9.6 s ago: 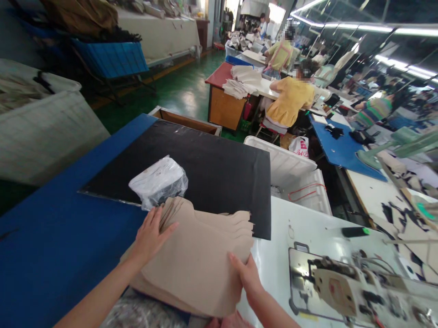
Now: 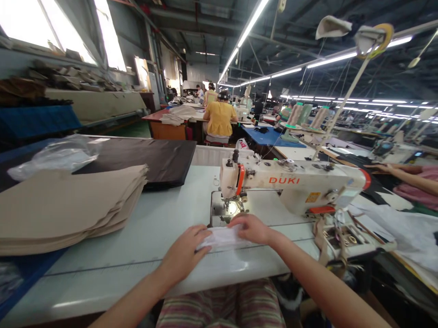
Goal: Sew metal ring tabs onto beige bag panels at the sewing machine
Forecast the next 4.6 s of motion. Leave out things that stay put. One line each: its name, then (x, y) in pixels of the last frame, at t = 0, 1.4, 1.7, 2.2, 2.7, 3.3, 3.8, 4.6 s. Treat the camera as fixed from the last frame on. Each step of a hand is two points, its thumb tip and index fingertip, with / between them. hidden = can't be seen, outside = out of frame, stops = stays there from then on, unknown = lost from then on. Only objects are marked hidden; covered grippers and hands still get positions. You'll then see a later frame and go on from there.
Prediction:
left hand: (208, 246)/(213, 234) (207, 212)/(207, 216) (203, 207)/(199, 207) (205, 241)/(207, 232) (184, 253)/(189, 244) (188, 246)/(189, 250) (189, 240)/(177, 244) (190, 237)/(190, 229)
right hand: (243, 236)/(229, 232) (240, 236)/(233, 229) (241, 233)/(237, 237) (252, 229)/(245, 229) (258, 237)/(246, 232) (255, 232)/(250, 235) (254, 228)/(252, 232) (252, 225)/(249, 225)

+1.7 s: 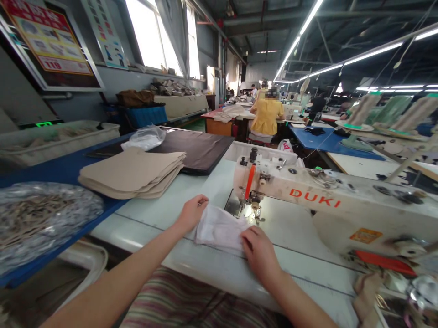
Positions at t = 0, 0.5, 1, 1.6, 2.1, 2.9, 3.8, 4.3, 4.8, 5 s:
white tissue packet of gold rings: (221, 231) (227, 231) (221, 240) (220, 236) (217, 233) (219, 231) (218, 226) (211, 254) (211, 262) (211, 258)
left hand: (215, 200)/(213, 198) (207, 233)/(214, 225) (187, 236)/(196, 229) (190, 232)/(191, 236) (189, 227)/(182, 226) (191, 224)/(197, 216) (201, 204)/(202, 208) (172, 265)/(178, 264) unknown
right hand: (246, 240)/(239, 243) (258, 241)/(250, 238) (264, 254)/(251, 241) (261, 247)/(255, 247) (259, 242)/(256, 245) (257, 237)/(255, 235) (249, 229)/(255, 223) (252, 280)/(253, 284) outside/(244, 327) (270, 322)/(245, 313)

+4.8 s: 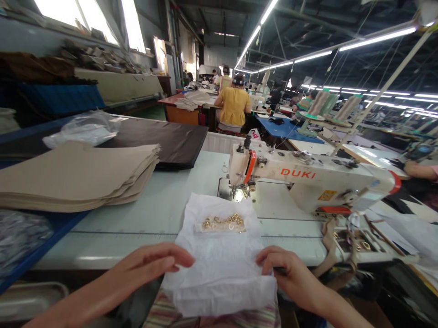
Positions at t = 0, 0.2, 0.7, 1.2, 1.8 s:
white tissue packet of gold rings: (220, 248) (220, 244) (210, 240) (192, 218) (192, 220)
right hand: (281, 280)/(265, 284) (282, 272)/(264, 273) (239, 209)/(236, 213) (219, 191)/(215, 197) (221, 191)/(215, 191)

